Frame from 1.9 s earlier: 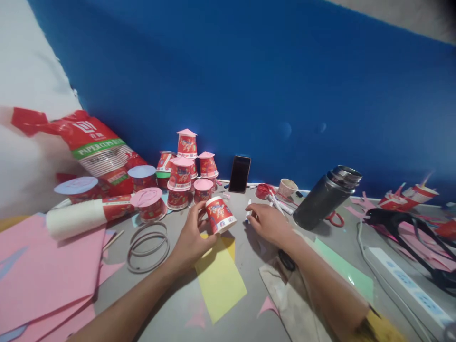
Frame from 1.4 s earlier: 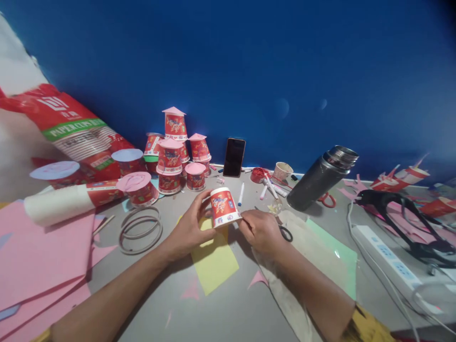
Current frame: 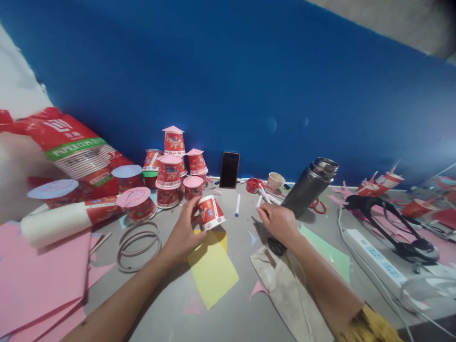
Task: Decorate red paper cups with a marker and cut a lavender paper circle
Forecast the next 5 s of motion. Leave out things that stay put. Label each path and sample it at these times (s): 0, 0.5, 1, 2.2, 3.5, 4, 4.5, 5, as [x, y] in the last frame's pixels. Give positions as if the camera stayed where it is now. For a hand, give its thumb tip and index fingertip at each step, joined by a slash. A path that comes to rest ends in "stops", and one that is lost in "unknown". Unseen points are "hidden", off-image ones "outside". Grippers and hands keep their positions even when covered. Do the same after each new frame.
red paper cup: [211, 213] [210, 213] [208, 213] [215, 217] [222, 228] stops
white marker with red tip: [264, 195] [264, 195] [264, 195] [261, 203] [257, 213] [251, 212] stops
left hand: [209, 228]/[203, 198] [210, 229]/[201, 200] [207, 225]/[196, 201] [216, 236]/[206, 206] [223, 239]/[217, 210] stops
right hand: [259, 209]/[262, 215] [261, 208]/[265, 212] [239, 210]/[238, 211] [258, 201]/[251, 197] [250, 208]/[253, 212] [247, 207]/[249, 212] stops

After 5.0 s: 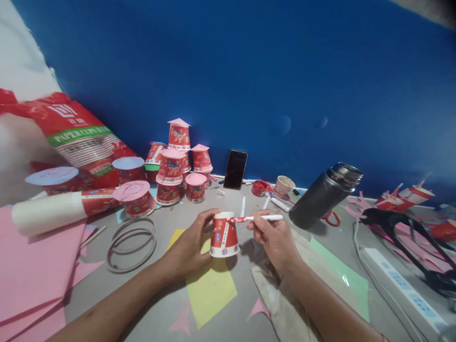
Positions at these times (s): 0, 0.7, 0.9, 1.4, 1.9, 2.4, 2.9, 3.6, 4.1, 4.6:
white marker with red tip: [256, 219] [260, 217] [259, 220] [258, 225] [257, 231] [255, 235] [257, 230] [260, 230] [262, 239] [263, 240]
left hand: [224, 247]/[221, 213] [224, 251]/[224, 214] [225, 252]/[224, 216] stops
right hand: [254, 213]/[253, 220] [257, 211]/[256, 221] [254, 216]/[254, 224] [251, 222]/[253, 228] [248, 231]/[250, 237] [247, 237]/[248, 245] [250, 230]/[251, 236] [253, 229]/[253, 236] [252, 239]/[250, 244] [251, 240]/[247, 247]

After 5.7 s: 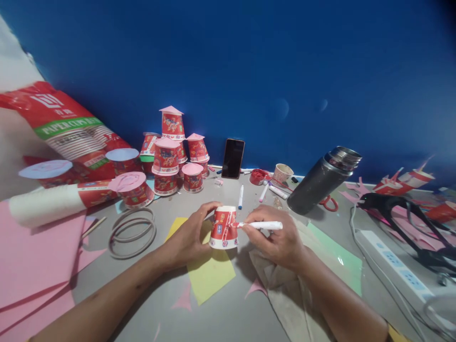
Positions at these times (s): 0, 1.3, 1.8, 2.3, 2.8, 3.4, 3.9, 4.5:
red paper cup: [224, 228] [225, 229] [225, 229] [225, 229] [222, 219] [220, 215] [219, 210] [223, 214]
white marker with red tip: [258, 225] [261, 217] [261, 216] [260, 216] [269, 206] [260, 210] [257, 216] [249, 224]
left hand: [221, 240]/[221, 207] [222, 242]/[222, 207] [222, 242]/[222, 207] [221, 241]/[222, 207] [219, 238]/[216, 203] [211, 237]/[212, 200] [219, 230]/[209, 198] [222, 233]/[214, 197]
right hand: [245, 222]/[244, 228] [250, 213]/[248, 220] [250, 213]/[249, 220] [250, 215]/[249, 221] [261, 205]/[255, 202] [250, 213]/[246, 206] [239, 226]/[245, 217] [242, 226]/[238, 229]

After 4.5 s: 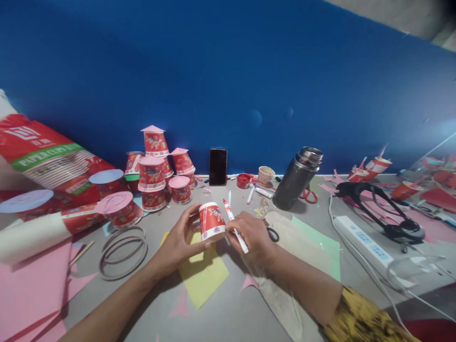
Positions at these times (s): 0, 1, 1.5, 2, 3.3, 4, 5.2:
red paper cup: [212, 221] [207, 224] [206, 229] stops
white marker with red tip: [236, 227] [246, 220] [244, 244] [239, 248] stops
left hand: [211, 239]/[202, 206] [205, 241]/[205, 209] [204, 245]/[207, 212] [207, 246]/[207, 211] [204, 245]/[207, 212] stops
right hand: [230, 230]/[226, 233] [238, 218]/[238, 222] [231, 242]/[230, 246] [228, 249]/[222, 253] stops

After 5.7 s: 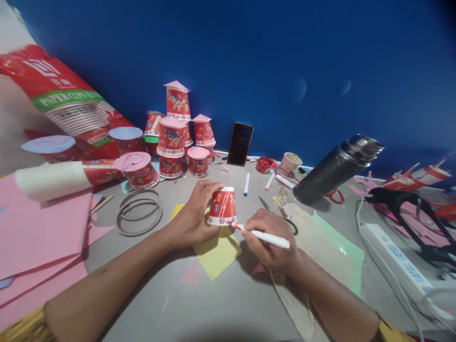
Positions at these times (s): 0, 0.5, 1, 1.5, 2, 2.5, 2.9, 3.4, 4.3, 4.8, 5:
white marker with red tip: [261, 235] [259, 235] [262, 233] [262, 234] [265, 233] [263, 235] [261, 236] [260, 233] [255, 224] [266, 235] [259, 234]
left hand: [216, 222]/[226, 188] [219, 223]/[227, 189] [222, 223]/[227, 189] [221, 224]/[227, 188] [220, 223]/[227, 189] [223, 224]/[227, 190] [224, 227]/[228, 189] [222, 224]/[228, 189] [226, 224]/[227, 186] [215, 216]/[224, 179] [225, 217]/[225, 184]
right hand: [247, 231]/[244, 237] [246, 231]/[242, 237] [247, 228]/[245, 235] [247, 230]/[246, 237] [249, 228]/[248, 236] [248, 230]/[246, 237] [246, 232]/[243, 236] [249, 232]/[245, 238] [246, 220]/[243, 222] [252, 236]/[242, 219] [249, 231]/[243, 231]

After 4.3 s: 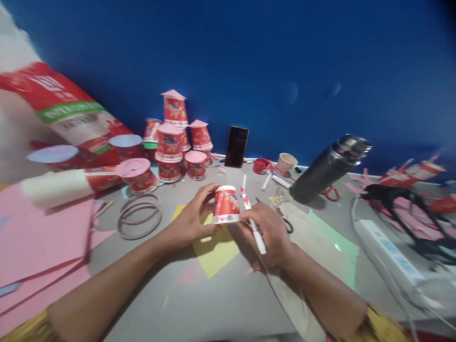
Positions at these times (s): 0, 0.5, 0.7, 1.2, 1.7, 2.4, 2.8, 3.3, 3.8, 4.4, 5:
white marker with red tip: [253, 223] [262, 233] [256, 233] [253, 235] [251, 236] [252, 235] [253, 234] [253, 235] [255, 235] [254, 233] [260, 230]
left hand: [226, 225]/[226, 188] [215, 217]/[223, 182] [225, 219]/[224, 186] [225, 221]/[225, 188] [222, 219]/[225, 187] [219, 219]/[225, 187] [224, 221]/[225, 187] [224, 220]/[226, 187] [225, 222]/[226, 187] [225, 221]/[226, 187] [219, 217]/[219, 185]
right hand: [244, 220]/[241, 222] [249, 234]/[240, 219] [246, 230]/[240, 230] [241, 231]/[238, 234] [240, 230]/[237, 235] [241, 230]/[238, 236] [241, 229]/[239, 235] [242, 231]/[238, 234] [242, 230]/[238, 236] [242, 228]/[240, 234] [248, 225]/[245, 230]

